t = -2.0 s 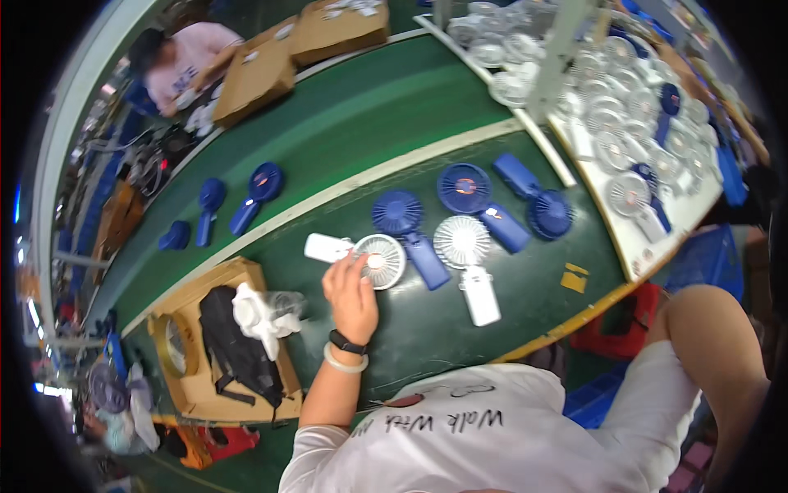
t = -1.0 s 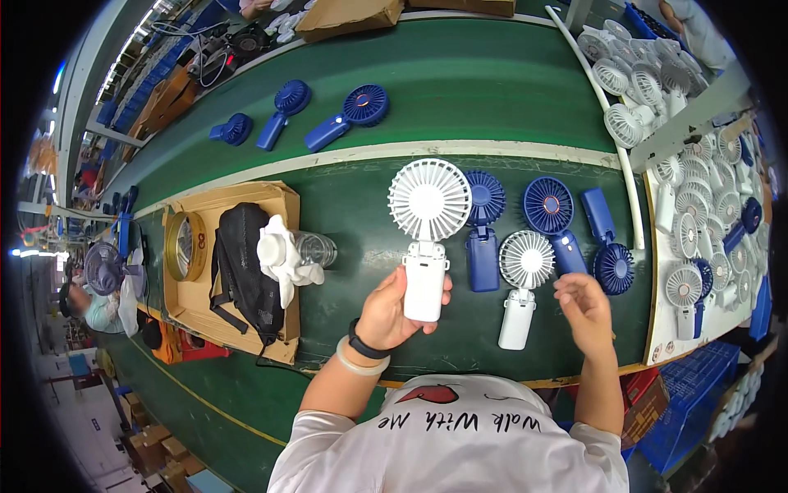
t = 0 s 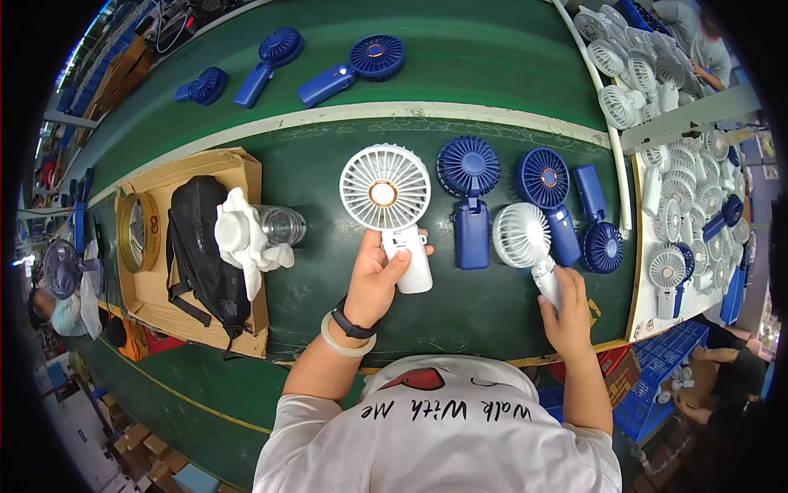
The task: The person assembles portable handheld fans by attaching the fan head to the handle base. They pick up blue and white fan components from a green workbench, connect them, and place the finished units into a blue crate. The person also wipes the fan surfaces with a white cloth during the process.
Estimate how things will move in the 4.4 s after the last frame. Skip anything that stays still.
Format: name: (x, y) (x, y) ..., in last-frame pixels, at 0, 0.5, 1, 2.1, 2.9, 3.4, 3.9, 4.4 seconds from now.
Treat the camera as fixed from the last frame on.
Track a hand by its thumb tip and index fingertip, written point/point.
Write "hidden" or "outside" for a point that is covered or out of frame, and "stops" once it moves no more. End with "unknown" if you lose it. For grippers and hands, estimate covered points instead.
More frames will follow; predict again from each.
white handheld fan: (393, 213) (387, 214) (385, 215) (375, 217) (384, 218) (394, 219) (380, 225) (382, 224)
white handheld fan: (529, 251) (534, 262) (529, 238) (493, 197) (488, 197) (450, 200) (425, 212) (430, 210)
left hand: (407, 250)/(402, 215) (402, 249)/(400, 216) (398, 247)/(400, 218) (426, 277)/(420, 255) (426, 285)/(427, 233) (415, 288)/(431, 226) (391, 301)/(428, 231) (417, 299)/(427, 231)
right hand: (546, 299)/(557, 269) (551, 304)/(566, 271) (530, 303)/(520, 260) (484, 236)/(484, 205) (477, 233)/(476, 206) (441, 262)/(452, 215) (440, 268)/(431, 230) (432, 279)/(434, 226)

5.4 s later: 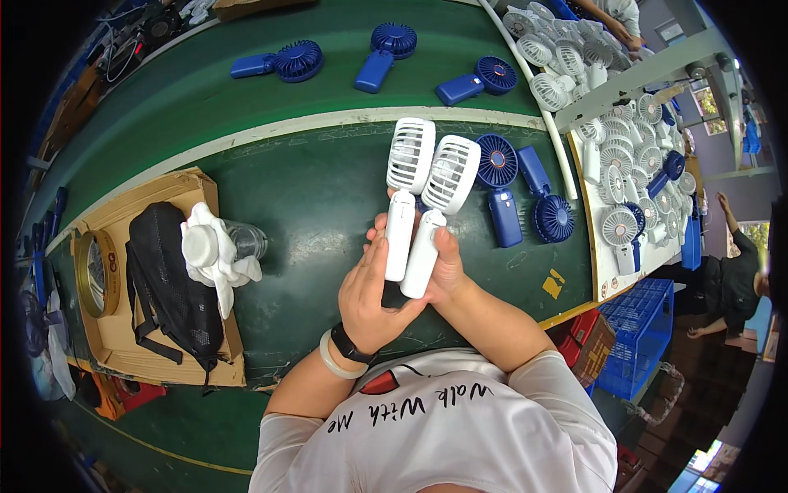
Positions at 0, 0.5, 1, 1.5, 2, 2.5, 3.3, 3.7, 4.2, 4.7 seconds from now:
white handheld fan: (405, 191) (535, 189) (632, 120) hidden hidden hidden hidden hidden hidden hidden
white handheld fan: (440, 210) (555, 210) (636, 116) hidden hidden hidden hidden hidden hidden hidden
blue handheld fan: (387, 53) (387, 53) (387, 53) (387, 53) (417, 59) (426, 141) (383, 172) (394, 193) (395, 196) (369, 213)
left hand: (421, 290)/(382, 238) (404, 276)/(405, 253) (386, 266)/(373, 223) (395, 112)/(378, 80) (430, 81)/(415, 74) (470, 190)/(452, 161) (394, 227)/(401, 194) (405, 260)/(374, 211) (403, 258)/(372, 212) (370, 237)/(373, 218)
right hand: (445, 231)/(389, 198) (550, 228)/(522, 204) (617, 132)/(632, 130) (603, 121)/(621, 106) (628, 220)/(637, 189) (508, 204)/(503, 172) (425, 221)/(417, 180) (397, 224)/(390, 200) (395, 232)/(387, 210) (440, 229)/(431, 208)

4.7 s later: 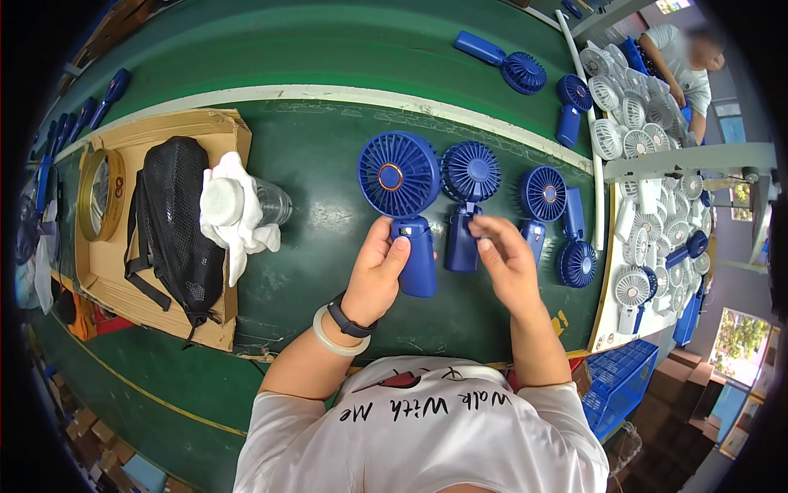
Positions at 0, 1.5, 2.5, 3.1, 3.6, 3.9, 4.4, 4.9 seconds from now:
blue handheld fan: (405, 206) (396, 192) (394, 204) (401, 207) (400, 204) (390, 199) (373, 192) (373, 195)
blue handheld fan: (468, 197) (480, 215) (486, 199) (475, 197) (437, 197) (432, 193) (405, 196) (402, 193)
blue handheld fan: (506, 64) (506, 64) (506, 64) (506, 64) (506, 64) (506, 64) (541, 88) (502, 144)
left hand: (408, 236)/(414, 215) (430, 259)/(405, 212) (426, 272)/(422, 226) (434, 280)/(428, 217) (432, 281)/(418, 213) (425, 277)/(413, 213) (401, 271)/(400, 209) (389, 279)/(398, 204)
right hand: (477, 246)/(473, 223) (472, 263)/(500, 227) (477, 235)/(475, 210) (465, 237)/(465, 206) (436, 234)/(432, 208) (431, 231)/(432, 203) (525, 77)/(527, 46) (501, 204)/(513, 193)

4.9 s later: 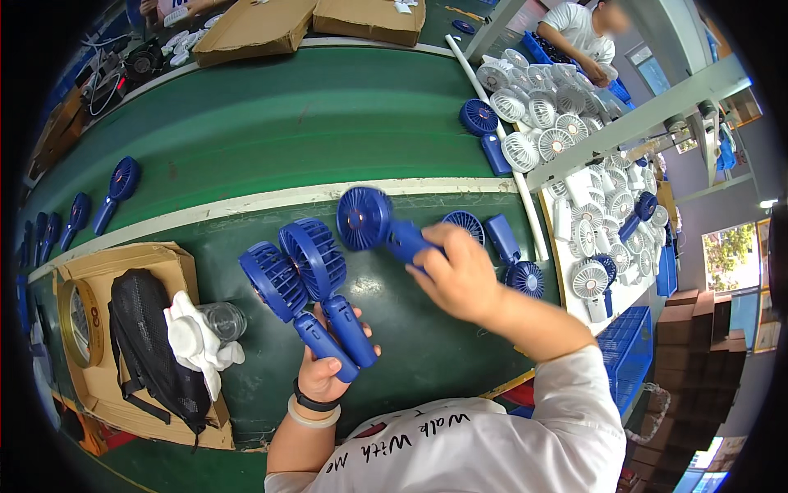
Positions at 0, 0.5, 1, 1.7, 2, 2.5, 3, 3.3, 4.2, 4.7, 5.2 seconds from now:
blue handheld fan: (295, 308) (286, 307) (288, 308) (300, 307) (302, 307) (303, 309) (308, 304) (307, 302) (323, 292) (310, 294) (295, 307)
blue handheld fan: (327, 287) (318, 285) (322, 286) (335, 285) (337, 285) (336, 286) (342, 282) (341, 282) (343, 275) (334, 272) (327, 282)
blue handheld fan: (387, 230) (383, 252) (387, 243) (393, 256) (393, 254) (393, 255) (388, 164) outside hidden hidden hidden
blue handheld fan: (485, 132) (485, 132) (485, 132) (485, 132) (485, 132) (485, 132) (485, 132) (486, 127) (487, 116) (408, 152) (389, 228)
left hand: (338, 366)/(329, 295) (329, 363)/(328, 291) (327, 366)/(334, 292) (341, 366)/(342, 296) (345, 366)/(342, 297) (351, 363)/(342, 296) (354, 360)/(347, 293) (350, 357)/(345, 293) (366, 355)/(368, 291) (355, 352)/(357, 289) (340, 359)/(335, 293)
right hand: (419, 267)/(425, 256) (433, 280)/(390, 278) (427, 266)/(382, 266) (393, 295)/(386, 267) (392, 295)/(385, 266) (392, 292)/(385, 265) (390, 207)/(382, 183) (400, 20)/(401, 10) (480, 135)/(501, 126) (453, 169)/(411, 164) (428, 247)/(381, 244)

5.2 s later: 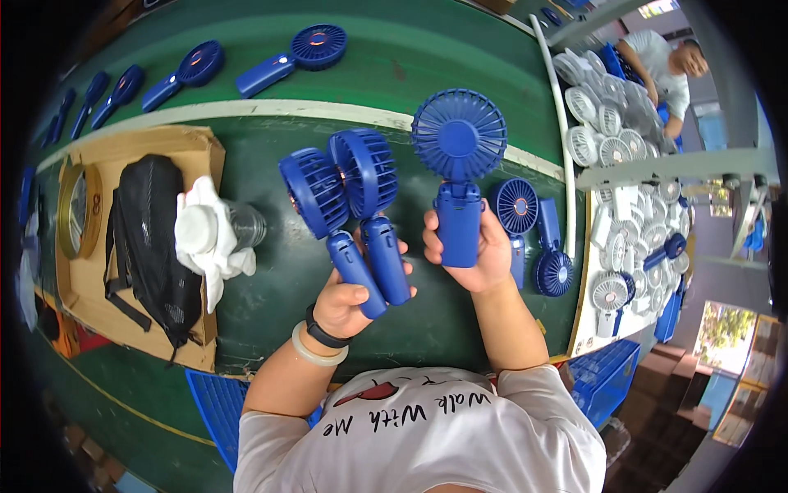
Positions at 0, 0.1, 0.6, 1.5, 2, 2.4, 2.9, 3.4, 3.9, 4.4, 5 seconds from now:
blue handheld fan: (330, 226) (333, 225) (339, 230) (333, 236) (325, 248) (397, 203) (399, 206) (308, 232) (288, 223) stops
blue handheld fan: (373, 207) (375, 209) (379, 214) (381, 224) (386, 230) (435, 218) (436, 218) (329, 213) (318, 202) (315, 204) (318, 210)
blue handheld fan: (459, 169) (457, 181) (467, 195) (429, 199) (430, 199) (485, 237) (486, 237) (364, 190) (358, 172) (360, 181) (362, 182)
white handheld fan: hidden hidden hidden hidden hidden (530, 86) (530, 86) (530, 86) (535, 82) (511, 166) (442, 173)
left hand: (365, 294)/(377, 222) (366, 295)/(377, 224) (375, 299)/(380, 229) (376, 309)/(392, 234) (394, 317)/(391, 229) (420, 333)/(366, 250) (428, 344)/(370, 249) (364, 292)/(355, 244) (324, 289)/(333, 218) (316, 280)/(335, 221) (316, 285)/(336, 221)
right hand: (490, 202)/(440, 184) (470, 222)/(442, 190) (447, 234)/(446, 204) (404, 274)/(427, 215) (402, 294)/(428, 216) (498, 268)/(396, 209) (493, 267)/(398, 217) (444, 153)/(431, 162) (525, 107)/(541, 103) (530, 204)/(470, 170) (435, 209)/(429, 184)

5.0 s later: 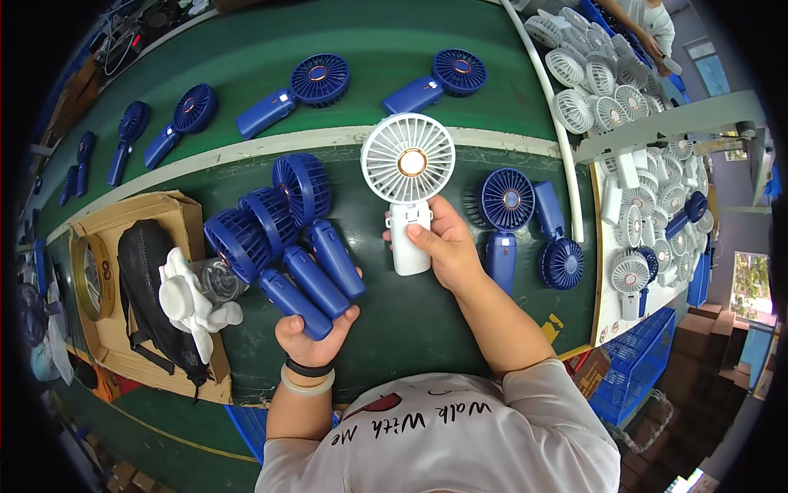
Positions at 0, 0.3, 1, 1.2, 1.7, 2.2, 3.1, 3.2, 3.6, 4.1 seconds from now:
blue handheld fan: (261, 269) (264, 270) (267, 270) (266, 267) (266, 266) (265, 265) (260, 263) (261, 268) (298, 281) (347, 308)
blue handheld fan: (291, 248) (295, 252) (297, 252) (297, 251) (298, 249) (289, 249) (285, 246) (288, 252) (332, 261) (387, 286)
blue handheld fan: (315, 219) (321, 219) (324, 218) (323, 218) (326, 219) (318, 219) (308, 219) (313, 223) (363, 232) (418, 254)
white handheld fan: (409, 185) (414, 187) (409, 164) (410, 159) (490, 200) (661, 207) (622, 222) stops
blue handheld fan: (689, 212) (689, 212) (689, 212) (689, 212) (689, 212) (689, 212) (685, 212) (689, 213) (674, 280) (644, 276)
left hand: (298, 322)/(314, 253) (296, 321)/(323, 254) (299, 316)/(323, 253) (297, 310)/(323, 253) (296, 305)/(319, 246) (291, 300)/(309, 242) (282, 302)/(296, 246) (280, 309)/(302, 252) (334, 345)/(346, 261) (392, 377)/(404, 281)
right hand: (409, 224)/(403, 196) (407, 229)/(403, 195) (392, 241)/(417, 178) (397, 233)/(428, 177) (537, 238)/(501, 248) (654, 227)/(649, 218) (662, 214)/(669, 221) (671, 218)/(669, 220) (651, 302)/(653, 287) (633, 304)/(633, 282)

